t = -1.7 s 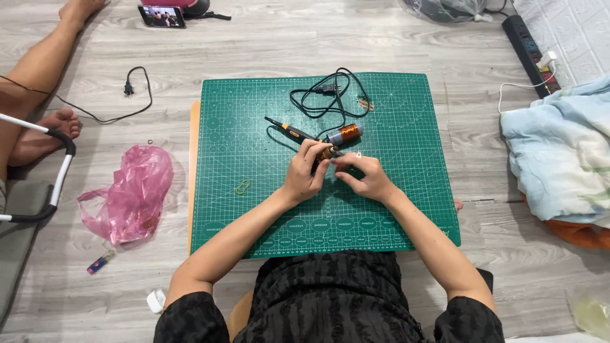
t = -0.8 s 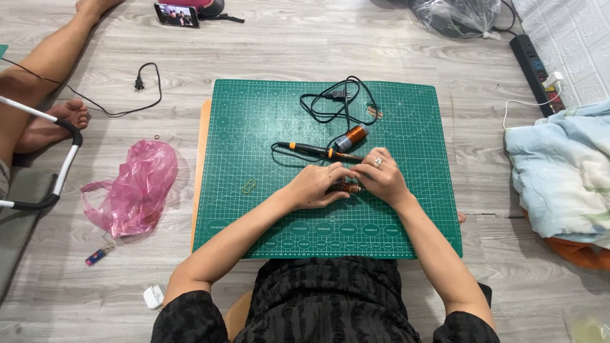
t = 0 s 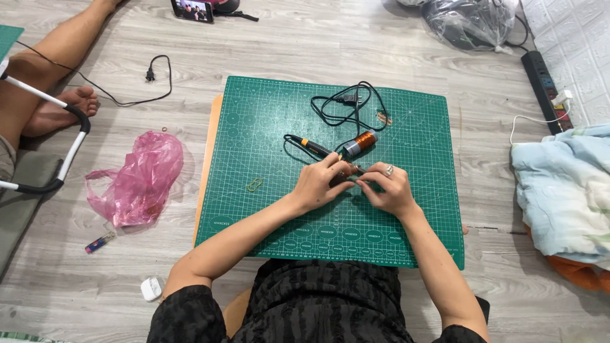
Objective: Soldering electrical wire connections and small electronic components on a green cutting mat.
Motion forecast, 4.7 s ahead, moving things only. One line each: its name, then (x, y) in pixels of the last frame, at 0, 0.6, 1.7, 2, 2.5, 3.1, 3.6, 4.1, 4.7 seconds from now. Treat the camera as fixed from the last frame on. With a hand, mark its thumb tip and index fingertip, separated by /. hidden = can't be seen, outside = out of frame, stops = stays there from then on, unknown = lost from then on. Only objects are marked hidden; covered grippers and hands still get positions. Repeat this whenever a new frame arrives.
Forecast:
black and orange soldering iron: (326, 152) (332, 151) (331, 151) (334, 152) (338, 152) (335, 148) (332, 140) (332, 143) (335, 144)
orange screwdriver with dark grip: (340, 174) (347, 187) (341, 193) (343, 189) (352, 180) hidden hidden hidden (336, 188)
left hand: (352, 184)/(349, 173) (358, 197)/(359, 183) (350, 207)/(347, 183) (352, 200)/(347, 183) (354, 187)/(355, 176) (344, 178)/(348, 174) (346, 171)/(345, 173) (357, 185)/(362, 177) (333, 160)/(345, 157)
right hand: (359, 179)/(364, 181) (362, 182)/(357, 181) (355, 180)/(356, 180) (359, 176)/(355, 180) (363, 175)/(361, 178) (362, 177)/(356, 175) (355, 176)/(356, 169) (357, 179)/(354, 162) (355, 182)/(347, 179)

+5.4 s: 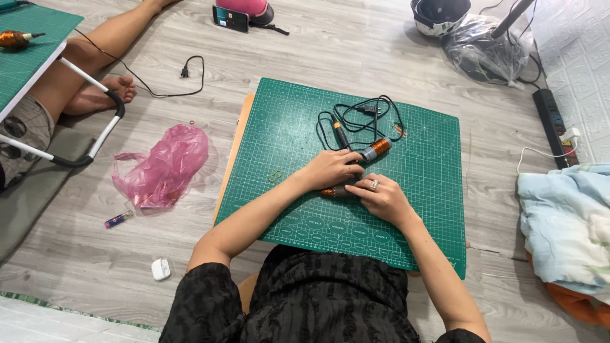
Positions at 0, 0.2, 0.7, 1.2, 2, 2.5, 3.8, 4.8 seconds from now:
black and orange soldering iron: (345, 146) (344, 145) (345, 145) (341, 138) (341, 137) (340, 141) (330, 137) (335, 145)
orange screwdriver with dark grip: (341, 191) (341, 192) (342, 193) (350, 191) (352, 186) (342, 193) (365, 180) (383, 173)
left hand: (351, 174)/(359, 170) (351, 174)/(359, 168) (356, 176)/(359, 172) (353, 164)/(354, 159) (353, 159)/(357, 155) (358, 165)/(359, 161) (351, 148)/(348, 144) (349, 154)/(344, 150)
right hand: (360, 188)/(347, 187) (359, 190)/(348, 189) (361, 190)/(350, 187) (371, 184)/(359, 181) (370, 183)/(365, 181) (358, 183)/(357, 185) (380, 171)/(378, 170) (386, 178)/(383, 175)

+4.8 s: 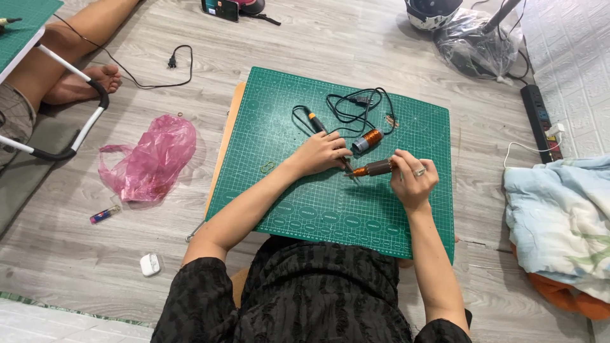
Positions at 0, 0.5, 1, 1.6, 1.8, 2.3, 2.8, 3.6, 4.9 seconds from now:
black and orange soldering iron: (330, 140) (318, 128) (323, 147) (314, 138) (322, 144) (317, 136) (313, 128) (313, 122) (314, 132)
orange screwdriver with dark grip: (377, 168) (379, 178) (408, 167) (417, 172) (440, 156) (446, 154) (449, 149) (475, 151) (494, 146)
orange and grey cylindrical cap: (367, 141) (367, 141) (367, 141) (367, 141) (367, 141) (367, 141) (367, 141) (331, 146) (325, 180)
left hand: (344, 149)/(339, 146) (340, 139)/(337, 136) (344, 154)/(342, 150) (337, 138)/(333, 137) (341, 146)/(340, 144) (335, 139)/(334, 138) (329, 128)/(328, 126) (326, 126)/(324, 125) (330, 138)/(326, 134)
right hand: (381, 173)/(378, 170) (387, 172)/(384, 169) (418, 155)/(419, 153) (418, 153)/(424, 154) (434, 150)/(437, 145) (442, 153)/(445, 144) (445, 148)/(451, 144) (468, 144)/(477, 145) (476, 154)/(480, 157)

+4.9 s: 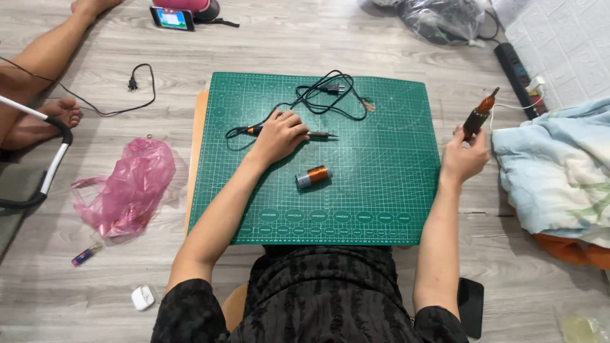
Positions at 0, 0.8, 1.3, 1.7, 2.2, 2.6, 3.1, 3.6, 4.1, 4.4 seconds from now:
orange screwdriver with dark grip: (478, 117) (446, 123) (403, 135) (346, 164) (341, 167) stops
orange and grey cylindrical cap: (312, 177) (296, 121) (270, 101) (265, 98) stops
left hand: (310, 134)/(306, 130) (311, 121)/(309, 109) (274, 109)/(270, 87) (319, 135)/(317, 122) (337, 170)/(338, 157) (345, 171)/(338, 161) (344, 173)/(344, 153) stops
right hand: (460, 127)/(465, 130) (439, 130)/(445, 129) (410, 137)/(411, 129) (365, 149)/(357, 146) (347, 161)/(345, 155) (344, 166)/(347, 160) (346, 170)/(349, 166) (343, 168)/(346, 161) (347, 164)/(344, 161) (351, 163)/(349, 161)

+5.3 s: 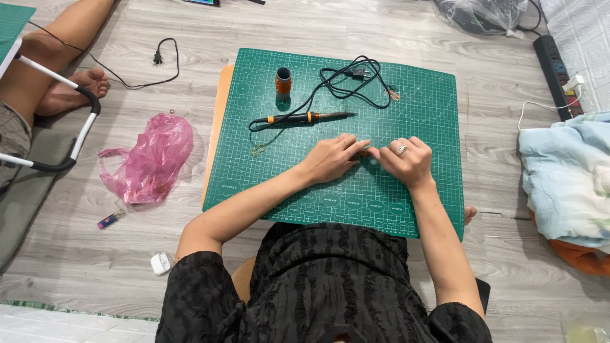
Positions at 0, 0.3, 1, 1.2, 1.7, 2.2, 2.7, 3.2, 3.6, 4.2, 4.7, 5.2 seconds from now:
orange screwdriver with dark grip: (354, 154) (355, 151) (354, 152) (356, 163) (358, 166) (355, 157) (354, 151) (358, 150) (353, 138) (354, 142) stops
left hand: (358, 158)/(368, 141) (356, 153)/(364, 141) (360, 160)/(369, 152) (361, 172)/(372, 166) (362, 172)/(373, 156) (360, 164)/(366, 143) (358, 155)/(364, 148) (361, 152)/(365, 150) (359, 143)/(361, 143) (358, 146)/(362, 144) stops
right hand: (375, 144)/(388, 155) (371, 148)/(380, 155) (375, 148)/(368, 152) (370, 148)/(374, 151) (371, 147)/(389, 151) (369, 146)/(384, 154) (367, 148)/(381, 154) (368, 153)/(376, 154) (374, 148)/(370, 146) (372, 148)/(365, 149) (372, 147)/(368, 153) (372, 149)/(372, 158)

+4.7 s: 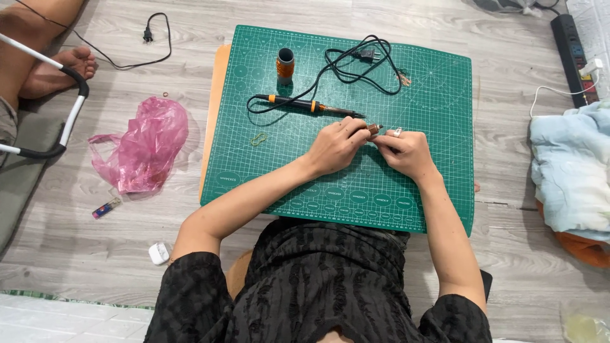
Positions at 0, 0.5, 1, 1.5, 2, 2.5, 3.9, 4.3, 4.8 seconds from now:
orange screwdriver with dark grip: (361, 132) (363, 135) (365, 136) (366, 136) (372, 140) (369, 153) (361, 128) (359, 123) (375, 147)
left hand: (367, 136)/(369, 134) (367, 139)/(370, 135) (370, 142)/(373, 137) (368, 143)/(374, 131) (375, 148)/(384, 139) (372, 161)/(384, 148) (368, 133)/(371, 135) (367, 129)/(377, 120) (380, 155)/(391, 150)
right hand: (379, 137)/(375, 143) (379, 138)/(379, 148) (380, 137)/(384, 146) (382, 139)/(380, 142) (385, 136)/(382, 137) (381, 136)/(391, 137) (382, 130)/(384, 131) (382, 133)/(377, 137) (385, 136)/(381, 138)

